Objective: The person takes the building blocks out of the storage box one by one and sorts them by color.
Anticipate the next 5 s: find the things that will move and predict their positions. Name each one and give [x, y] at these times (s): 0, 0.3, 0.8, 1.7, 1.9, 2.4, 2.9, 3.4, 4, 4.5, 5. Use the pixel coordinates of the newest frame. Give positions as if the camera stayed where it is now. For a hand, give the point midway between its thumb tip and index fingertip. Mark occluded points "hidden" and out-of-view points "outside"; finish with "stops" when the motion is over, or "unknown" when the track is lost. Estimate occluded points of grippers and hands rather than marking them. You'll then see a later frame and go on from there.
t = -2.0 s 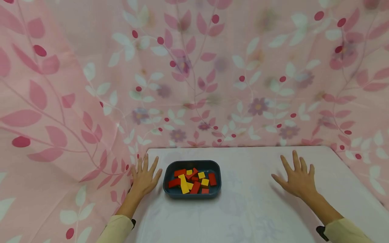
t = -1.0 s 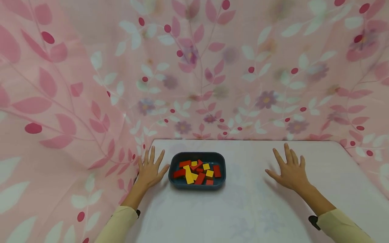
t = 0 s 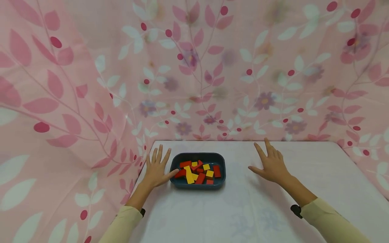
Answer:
left hand: [172, 161] [178, 163] [185, 168] stops
right hand: [252, 157] [244, 157] [224, 159] [204, 158] [201, 161] [198, 164] [197, 165] [196, 168] [196, 168] [196, 164] [202, 158]

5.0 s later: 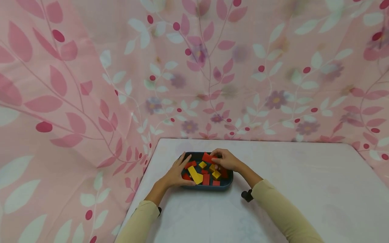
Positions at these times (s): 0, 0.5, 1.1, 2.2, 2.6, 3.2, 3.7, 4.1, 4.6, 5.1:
red rectangular block: [209, 159] [224, 152] [241, 149] [243, 160] [242, 160] stops
right hand: [209, 158] [220, 154] [239, 152] [242, 161] stops

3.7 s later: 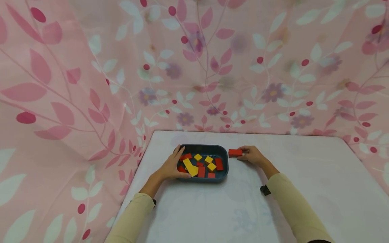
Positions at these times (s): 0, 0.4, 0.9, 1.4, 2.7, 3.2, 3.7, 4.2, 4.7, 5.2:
right hand: [237, 155] [236, 155] [237, 155] [237, 155] [224, 151] [211, 159] [202, 167] [199, 174] stops

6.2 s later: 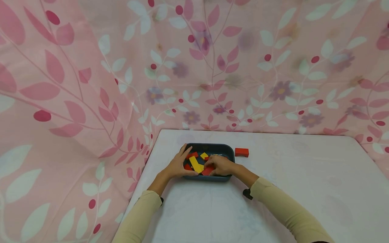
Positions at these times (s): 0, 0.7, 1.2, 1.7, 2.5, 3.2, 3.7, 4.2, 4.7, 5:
red rectangular block: [207, 171] [206, 168] [210, 160] [218, 155] [239, 149] [249, 149] [255, 150] [257, 153] stops
right hand: [204, 173] [203, 171] [206, 162] [215, 158] [236, 151] [247, 151] [252, 152] stops

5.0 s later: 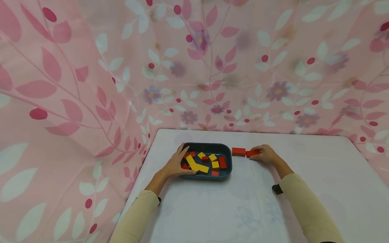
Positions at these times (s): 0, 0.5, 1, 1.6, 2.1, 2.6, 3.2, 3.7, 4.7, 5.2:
right hand: [249, 155] [250, 154] [249, 154] [249, 154] [249, 154] [249, 154] [249, 154] [250, 154] [240, 148] [226, 153]

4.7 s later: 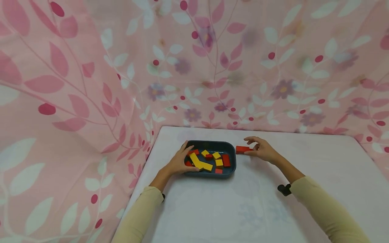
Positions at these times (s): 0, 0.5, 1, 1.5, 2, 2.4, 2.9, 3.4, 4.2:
red rectangular block: [227, 160] [227, 160] [227, 160] [227, 160] [227, 160] [225, 161] [224, 160] [224, 158] [229, 150]
right hand: [244, 147] [231, 151] [222, 158] [219, 161] [220, 162] [222, 165] [219, 162] [219, 159] [225, 151]

